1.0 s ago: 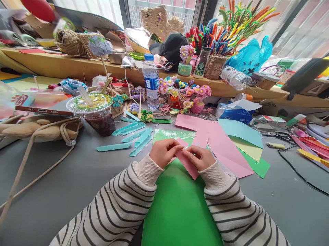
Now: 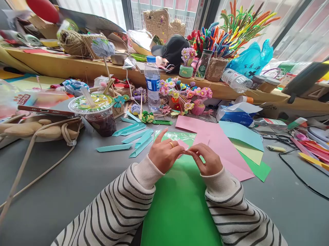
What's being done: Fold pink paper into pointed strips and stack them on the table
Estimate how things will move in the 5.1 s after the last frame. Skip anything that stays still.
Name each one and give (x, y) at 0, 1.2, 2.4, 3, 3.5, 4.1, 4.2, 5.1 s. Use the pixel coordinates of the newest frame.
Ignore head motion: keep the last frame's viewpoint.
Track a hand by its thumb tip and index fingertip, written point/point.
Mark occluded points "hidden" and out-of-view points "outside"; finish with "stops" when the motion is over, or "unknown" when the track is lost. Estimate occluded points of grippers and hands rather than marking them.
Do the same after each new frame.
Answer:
pink paper strip: (184, 152) (179, 169) (193, 153) (195, 153) (193, 158) (195, 150) (197, 152) (178, 147)
left hand: (184, 152)/(185, 152) (190, 156)/(187, 160) (180, 154)/(176, 159) (195, 162)/(194, 149) (198, 158)/(202, 158) (194, 159)/(191, 162) (193, 159)/(190, 159) (174, 136)/(175, 135)
right hand: (192, 152)/(188, 153) (190, 153)/(192, 156) (207, 143)/(208, 146) (201, 146)/(201, 149) (196, 149)/(199, 153) (197, 148)/(199, 155) (195, 151)/(198, 157) (195, 153)/(193, 158)

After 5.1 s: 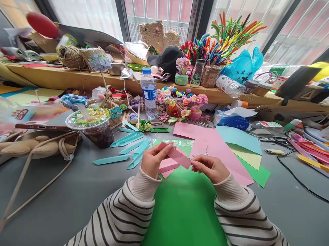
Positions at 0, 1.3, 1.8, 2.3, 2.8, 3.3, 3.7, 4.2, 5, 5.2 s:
pink paper strip: (176, 156) (180, 157) (185, 174) (188, 179) (184, 179) (184, 181) (183, 180) (182, 180) (183, 188) (184, 190)
left hand: (172, 146)/(173, 144) (180, 152)/(180, 149) (187, 162)/(189, 162) (185, 158)/(185, 159) (183, 156)/(182, 161) (183, 156)/(181, 162) (184, 157)/(182, 161) (184, 158)/(182, 162) (187, 164)/(185, 168) (188, 165)/(185, 169)
right hand: (193, 162)/(191, 166) (188, 160)/(184, 160) (192, 161)/(190, 157) (194, 162)/(191, 159) (190, 167)/(184, 162) (191, 169)/(182, 165) (192, 169)/(182, 165) (191, 167)/(184, 163) (188, 167)/(189, 171) (188, 167)/(190, 172)

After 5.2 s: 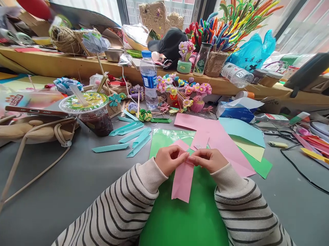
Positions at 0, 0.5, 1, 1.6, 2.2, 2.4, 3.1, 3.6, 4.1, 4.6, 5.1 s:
pink paper strip: (183, 179) (185, 170) (185, 180) (186, 180) (186, 179) (184, 174) (185, 175) (186, 138) (177, 145) (184, 135) (187, 138)
left hand: (188, 154)/(185, 159) (192, 158)/(186, 163) (194, 162)/(193, 164) (194, 163)/(191, 168) (193, 162)/(189, 166) (192, 158)/(189, 162) (194, 159)/(192, 162) (187, 149)/(188, 151) (191, 153)/(187, 161) (185, 147)/(181, 151) (187, 149)/(182, 155)
right hand: (189, 157)/(190, 162) (194, 154)/(194, 158) (193, 152)/(194, 158) (191, 150)/(194, 160) (189, 152)/(195, 163) (189, 151)/(196, 161) (190, 151)/(192, 157) (200, 141)/(199, 146) (193, 145)/(196, 153) (189, 150)/(190, 153) (195, 155)/(187, 153)

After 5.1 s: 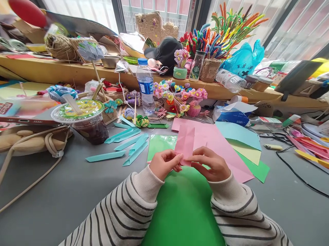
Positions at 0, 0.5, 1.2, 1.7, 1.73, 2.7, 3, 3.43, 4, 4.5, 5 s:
pink paper strip: (185, 144) (187, 143) (186, 142) (182, 147) (182, 147) (180, 146) (182, 145) (184, 145) (202, 153) (203, 152) (206, 151)
left hand: (185, 156)/(181, 161) (188, 159)/(184, 163) (191, 163)/(186, 157) (191, 170)/(188, 159) (191, 169)/(188, 159) (192, 168)/(185, 155) (192, 166)/(184, 152) (191, 166)/(180, 151) (194, 174)/(188, 159) (193, 167)/(188, 173) (195, 168)/(190, 173)
right hand: (193, 162)/(186, 160) (191, 159)/(189, 161) (190, 158)/(189, 160) (189, 161)/(187, 164) (188, 161)/(186, 164) (187, 160)/(188, 165) (188, 160)/(188, 164) (189, 156)/(190, 166) (187, 161)/(188, 170) (188, 156)/(195, 171) (191, 155)/(196, 170)

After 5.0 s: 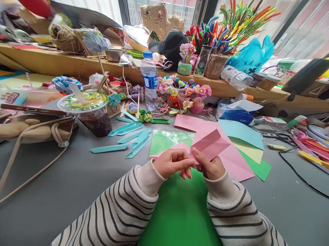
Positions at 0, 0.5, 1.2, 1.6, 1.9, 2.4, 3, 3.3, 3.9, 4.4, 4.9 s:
pink paper strip: (209, 147) (209, 148) (194, 143) (181, 160) (184, 165) (188, 171) (187, 170) (187, 170) (186, 170) stops
left hand: (197, 163)/(192, 168) (197, 166)/(193, 171) (191, 153)/(189, 164) (189, 151)/(182, 158) (191, 157)/(187, 161) (188, 153)/(189, 156) (185, 146)/(185, 155) (186, 148)/(186, 153) (185, 149)/(185, 153) (186, 149)/(185, 153) (186, 151)/(186, 154)
right hand: (194, 151)/(198, 165) (192, 153)/(196, 168) (192, 154)/(190, 162) (185, 169)/(189, 180) (195, 152)/(196, 154) (193, 155)/(192, 153) (196, 158)/(188, 155) (194, 159)/(187, 156) (194, 160)/(185, 156) (193, 161)/(185, 156) (196, 153)/(192, 154)

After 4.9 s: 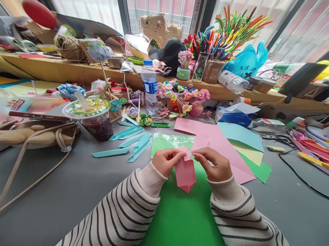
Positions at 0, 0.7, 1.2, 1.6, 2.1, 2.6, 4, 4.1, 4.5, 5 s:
pink paper strip: (185, 172) (185, 177) (185, 172) (184, 180) (185, 182) (180, 174) (183, 145) (182, 145) (187, 145) (189, 147)
left hand: (186, 154)/(186, 157) (189, 157)/(187, 162) (191, 161)/(190, 165) (193, 168)/(193, 170) (194, 170)/(195, 171) (190, 160)/(187, 163) (185, 150)/(181, 154) (185, 150)/(181, 155) (187, 155)/(184, 155) (187, 156)/(185, 156)
right hand: (196, 156)/(192, 157) (189, 161)/(192, 167) (192, 159)/(194, 164) (191, 159)/(194, 167) (190, 158)/(197, 168) (192, 159)/(196, 167) (188, 160)/(191, 164) (189, 162)/(194, 158) (192, 160)/(188, 160) (194, 159)/(189, 157)

